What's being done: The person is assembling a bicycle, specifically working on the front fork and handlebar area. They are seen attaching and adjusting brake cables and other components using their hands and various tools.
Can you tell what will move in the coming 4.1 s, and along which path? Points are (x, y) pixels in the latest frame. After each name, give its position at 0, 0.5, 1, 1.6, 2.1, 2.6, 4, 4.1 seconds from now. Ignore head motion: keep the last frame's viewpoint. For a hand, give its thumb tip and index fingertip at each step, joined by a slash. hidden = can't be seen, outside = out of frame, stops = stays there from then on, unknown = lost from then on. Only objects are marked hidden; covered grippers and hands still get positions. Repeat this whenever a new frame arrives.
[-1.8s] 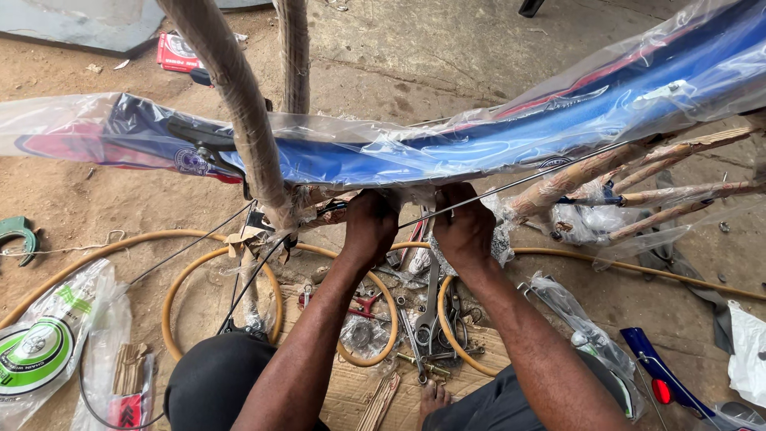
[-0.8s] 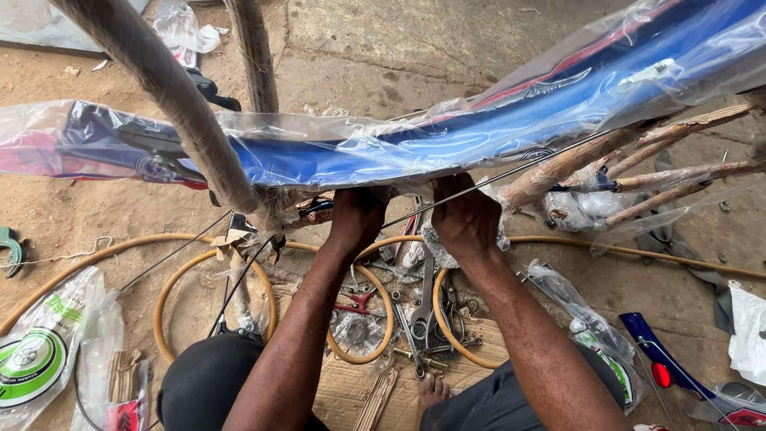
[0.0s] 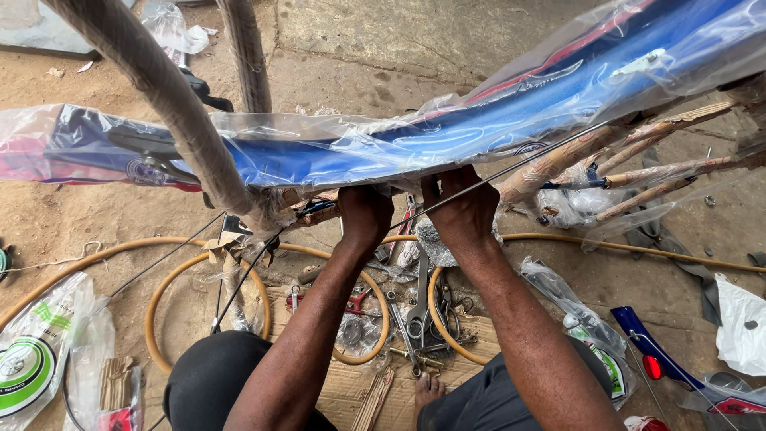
wrapped bicycle frame with fork and blue mudguard: (405, 171) (406, 167) (398, 161) (407, 169) (404, 170) (399, 172) (406, 151) (405, 150)
black brake cable: (242, 281) (240, 282) (236, 285) (242, 277) (247, 273) (237, 264) (204, 279) (206, 283)
left hand: (385, 178)/(384, 185) (400, 182)/(395, 178) (381, 185)/(372, 200) (385, 186)/(384, 184) (371, 183)/(368, 181) (372, 196)/(365, 217) (395, 207)/(391, 210) (388, 206)/(384, 185)
right hand: (426, 169)/(437, 163) (421, 168)/(438, 176) (426, 172)/(431, 176) (438, 168)/(444, 171) (446, 177)/(453, 173) (453, 165)/(459, 174) (442, 140)/(447, 134) (439, 138)/(448, 127)

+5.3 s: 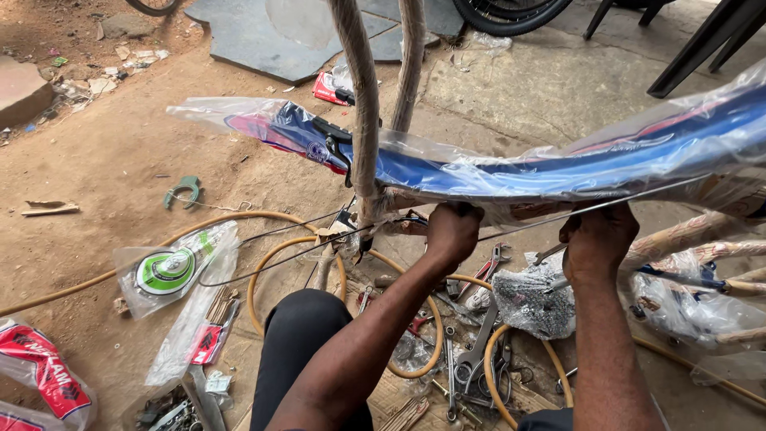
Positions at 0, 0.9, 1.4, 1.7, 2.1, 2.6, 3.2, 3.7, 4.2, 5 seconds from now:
wrapped bicycle frame with fork and blue mudguard: (515, 201) (513, 203) (508, 201) (504, 202) (514, 204) (525, 202) (506, 203) (518, 203) (529, 199) (561, 191)
black brake cable: (314, 245) (327, 239) (337, 237) (333, 237) (332, 243) (341, 240) (337, 236) (356, 236) (384, 239) (402, 230)
small steel spanner: (551, 253) (598, 245) (671, 259) (663, 262) (652, 273) (651, 321) (597, 251) (629, 266) (629, 244) hidden
left hand: (479, 210)/(476, 218) (489, 224)/(479, 234) (471, 229)/(468, 223) (470, 227)/(469, 225) (477, 227)/(467, 222) (484, 231)/(469, 222) (469, 227)/(462, 221) (460, 229)/(454, 227) (557, 299)/(553, 272) (586, 223)/(609, 200)
right hand: (583, 199)/(585, 200) (679, 193)/(677, 195) outside/(760, 233) (760, 221)/(735, 221) (721, 211)/(708, 212) (685, 245)/(681, 248) (657, 192)/(658, 198) (690, 206)/(696, 207) (733, 193)/(714, 178) (656, 202)/(673, 179)

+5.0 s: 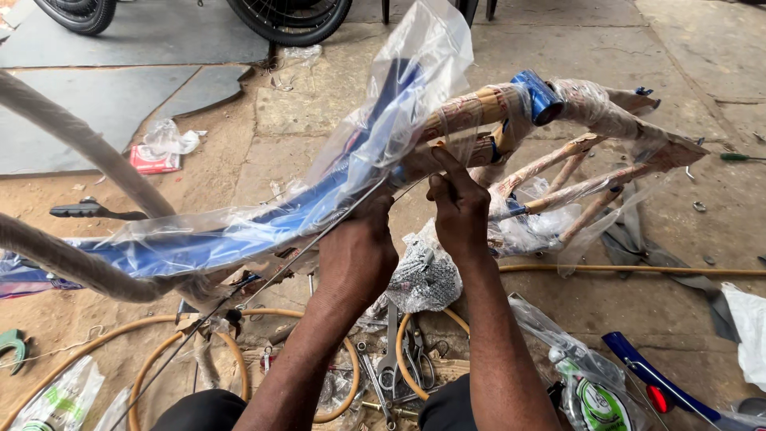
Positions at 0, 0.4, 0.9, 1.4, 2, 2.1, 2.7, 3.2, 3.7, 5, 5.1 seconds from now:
black brake cable: (209, 316) (212, 306) (207, 309) (195, 318) (189, 324) (188, 326) (191, 326) (192, 325) (192, 325) stops
left hand: (379, 224)/(389, 195) (392, 214)/(404, 164) (384, 220)/(391, 174) (369, 229)/(369, 193) (374, 230)/(370, 196) (372, 229)/(367, 197) (365, 256)/(357, 226) (365, 241)/(361, 221) (358, 247)/(358, 221) (382, 212)/(381, 220) (381, 216)/(376, 218)
right hand: (432, 176)/(438, 150) (425, 176)/(427, 170) (445, 161)/(453, 142) (437, 157)/(453, 151) (425, 167)/(431, 155) (425, 169)/(423, 161) (430, 172)/(428, 172) (429, 168)/(428, 165) stops

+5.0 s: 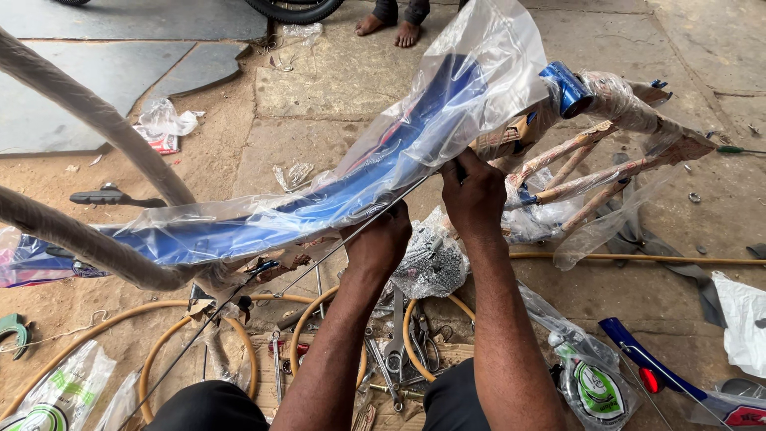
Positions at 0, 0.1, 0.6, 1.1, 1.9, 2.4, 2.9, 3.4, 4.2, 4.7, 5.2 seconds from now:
black brake cable: (219, 309) (218, 309) (218, 308) (211, 315) (212, 318) (224, 303) (249, 289) (228, 305) (230, 303) (223, 309) (221, 313)
left hand: (399, 202)/(396, 209) (398, 206)/(392, 207) (400, 203)/(394, 201) (394, 201)/(392, 201) (398, 199)/(392, 195) (391, 199)/(389, 201) (393, 208)/(396, 215) (382, 210)/(382, 220) (412, 189)/(403, 184) (390, 195)/(386, 195) (378, 205)/(377, 207)
right hand: (445, 156)/(446, 155) (447, 156)/(448, 154) (448, 155)/(448, 151) (452, 157)/(454, 159) (455, 160)/(457, 163) (448, 162)/(449, 164) (438, 171)/(444, 172) (437, 162)/(445, 169) (448, 154)/(451, 158) (475, 146)/(475, 156) (503, 141)/(505, 146)

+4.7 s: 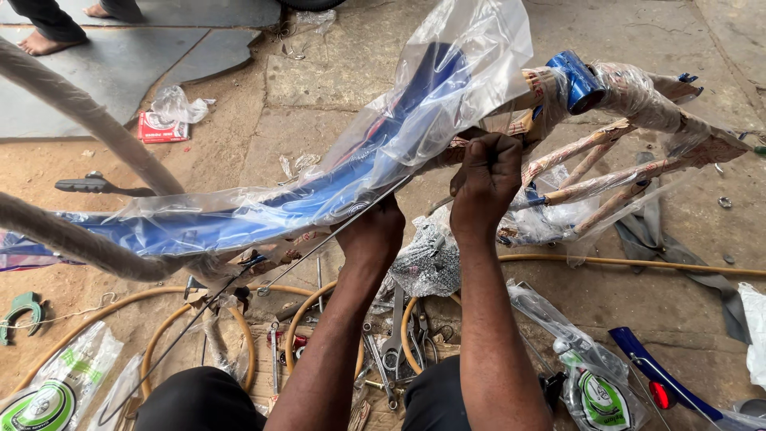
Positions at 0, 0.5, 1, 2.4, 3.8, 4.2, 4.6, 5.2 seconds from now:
wrapped bicycle frame with fork and blue mudguard: (371, 184) (369, 185) (368, 198) (361, 199) (347, 207) (358, 204) (345, 206) (331, 217)
black brake cable: (209, 302) (210, 304) (192, 320) hidden hidden (219, 301) (202, 315) (245, 279)
small steel spanner: hidden (465, 205) (463, 196) (479, 192) hidden (464, 188) (477, 187) hidden
left hand: (388, 190)/(384, 190) (375, 200)/(376, 202) (404, 217)/(394, 191) (431, 179)/(423, 165) (403, 201)/(406, 180) (382, 203)/(384, 192) (347, 271)/(353, 248) (225, 306)/(225, 298)
right hand: (476, 141)/(476, 152) (508, 136)/(510, 142) (513, 130)/(514, 135) (536, 130)/(526, 119) unknown

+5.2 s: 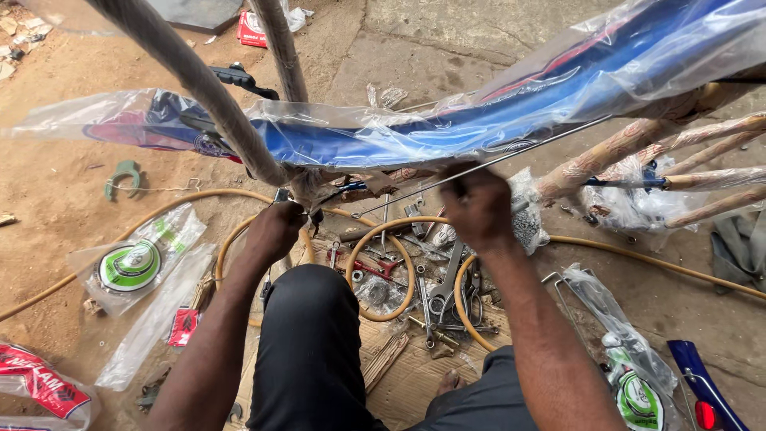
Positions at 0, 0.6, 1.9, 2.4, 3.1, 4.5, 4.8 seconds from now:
black brake cable: (326, 198) (330, 197) (236, 260) (234, 252) (237, 260) (244, 262) (260, 264)
left hand: (304, 217)/(304, 210) (309, 212)/(312, 215) (317, 210)/(314, 216) (313, 203)/(315, 212) (320, 202)/(315, 219) (308, 204)/(319, 196) (325, 199)/(327, 206)
right hand: (455, 174)/(453, 176) (411, 202)/(412, 196) (379, 175)/(379, 165) (381, 177)/(382, 169) (385, 173)/(383, 163) (390, 199)/(389, 196) (398, 182)/(401, 186)

